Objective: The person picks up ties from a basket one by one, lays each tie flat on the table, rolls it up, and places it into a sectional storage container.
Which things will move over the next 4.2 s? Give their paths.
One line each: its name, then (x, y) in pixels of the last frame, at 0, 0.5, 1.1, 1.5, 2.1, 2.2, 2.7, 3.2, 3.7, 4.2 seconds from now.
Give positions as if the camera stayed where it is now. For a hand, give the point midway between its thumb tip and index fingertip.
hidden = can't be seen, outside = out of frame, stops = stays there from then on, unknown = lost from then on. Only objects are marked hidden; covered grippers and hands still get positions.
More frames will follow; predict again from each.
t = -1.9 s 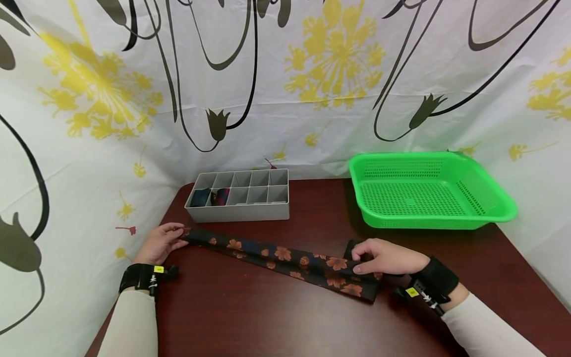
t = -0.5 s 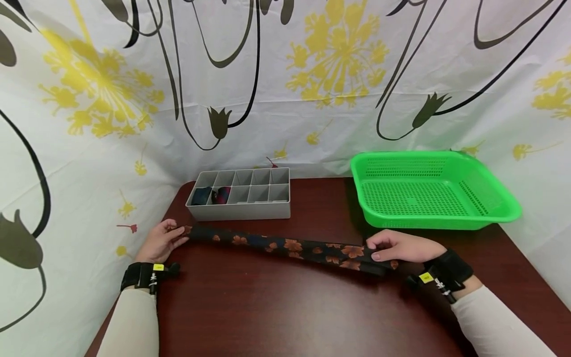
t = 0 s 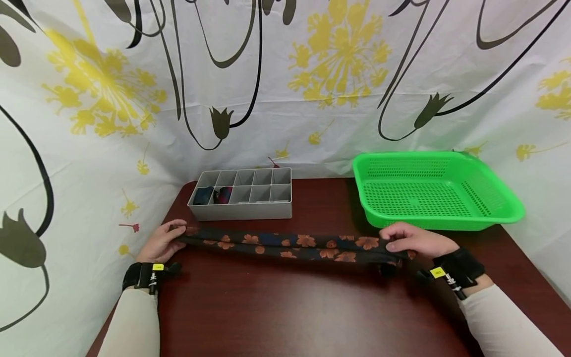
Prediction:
dark tie with orange flowers: (290, 246) (300, 232) (300, 226) (306, 230) (301, 246) (300, 248) (300, 252) (300, 247) (308, 241) (311, 245)
right hand: (397, 251) (414, 235) (412, 226) (418, 225) (395, 254) (389, 260) (409, 278) (407, 258) (409, 251) (412, 257)

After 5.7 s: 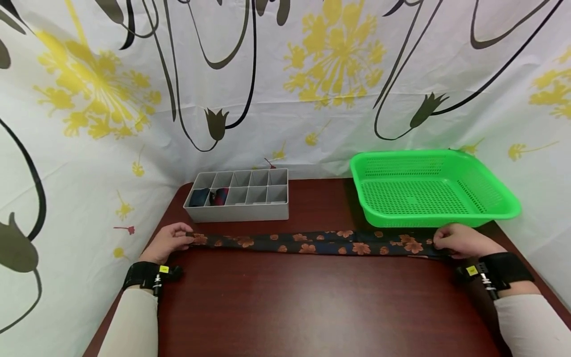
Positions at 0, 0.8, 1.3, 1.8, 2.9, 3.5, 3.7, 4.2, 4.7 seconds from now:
dark tie with orange flowers: (317, 243) (325, 247) (326, 246) (325, 245) (325, 247) (328, 247) (330, 247) (357, 249) (362, 249)
left hand: (194, 237) (198, 244) (201, 241) (201, 239) (204, 240) (203, 241) (204, 242) (226, 246) (227, 247)
right hand: (441, 247) (460, 243) (462, 241) (459, 247) (394, 254) (399, 245) (394, 245) (289, 257) (262, 256)

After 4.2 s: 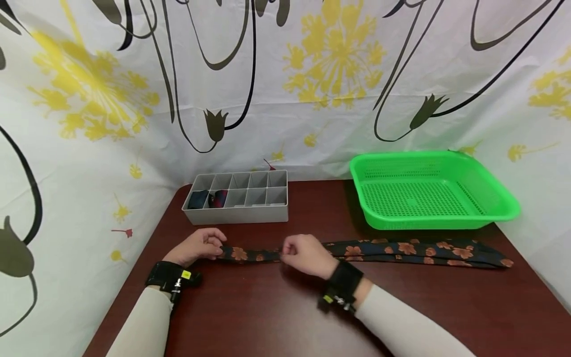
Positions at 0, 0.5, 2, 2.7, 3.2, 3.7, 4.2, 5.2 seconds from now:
dark tie with orange flowers: (357, 251) (363, 251) (370, 251) (375, 251) (375, 251) (375, 251) (367, 251) (368, 254)
left hand: (225, 248) (226, 250) (251, 246) (262, 250) (259, 251) (261, 249) (256, 241) (265, 254)
right hand: (288, 260) (262, 258) (263, 254) (268, 246) (279, 254) (278, 255) (271, 254) (279, 247)

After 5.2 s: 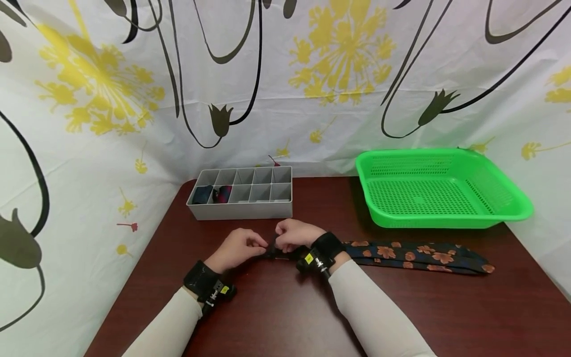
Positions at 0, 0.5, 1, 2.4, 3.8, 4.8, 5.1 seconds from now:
dark tie with orange flowers: (373, 253) (371, 253) (369, 254) (373, 261) (376, 267) (397, 268) (311, 263)
left hand: (268, 250) (257, 244) (261, 242) (269, 248) (275, 254) (291, 265) (304, 264)
right hand: (283, 244) (286, 249) (284, 248) (289, 250) (290, 251) (313, 261) (324, 271)

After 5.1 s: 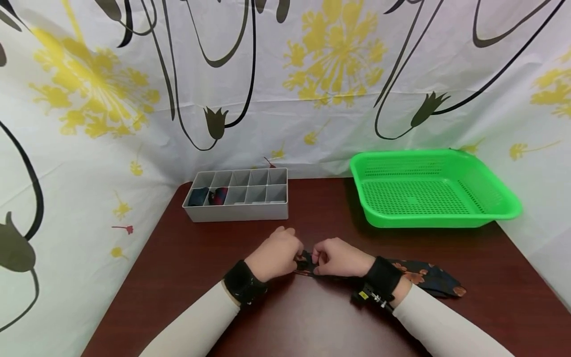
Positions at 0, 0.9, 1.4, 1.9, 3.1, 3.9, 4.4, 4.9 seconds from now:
dark tie with orange flowers: (306, 263) (322, 257) (327, 258) stops
left hand: (299, 264) (323, 262) (323, 263) (326, 266) (324, 264) (324, 262) (324, 265) (326, 267)
right hand: (318, 271) (331, 258) (339, 269) (336, 267) (342, 272) (333, 266) stops

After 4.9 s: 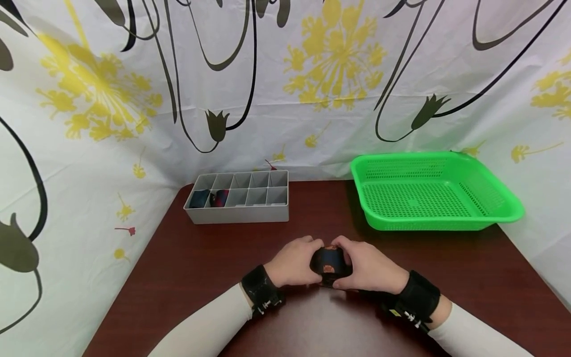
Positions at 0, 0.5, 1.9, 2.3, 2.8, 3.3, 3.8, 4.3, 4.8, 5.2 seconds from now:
dark tie with orange flowers: (329, 264) (331, 264) (330, 261) (329, 263) (332, 262) (332, 260) (331, 251) (331, 252) (301, 216) (236, 194)
left hand: (327, 269) (325, 270) (326, 268) (327, 268) (328, 267) (332, 262) (330, 246) (338, 252) (300, 214) (234, 193)
right hand: (336, 270) (344, 272) (344, 270) (338, 275) (341, 277) (345, 273) (344, 260) (340, 256) (342, 239) (347, 238)

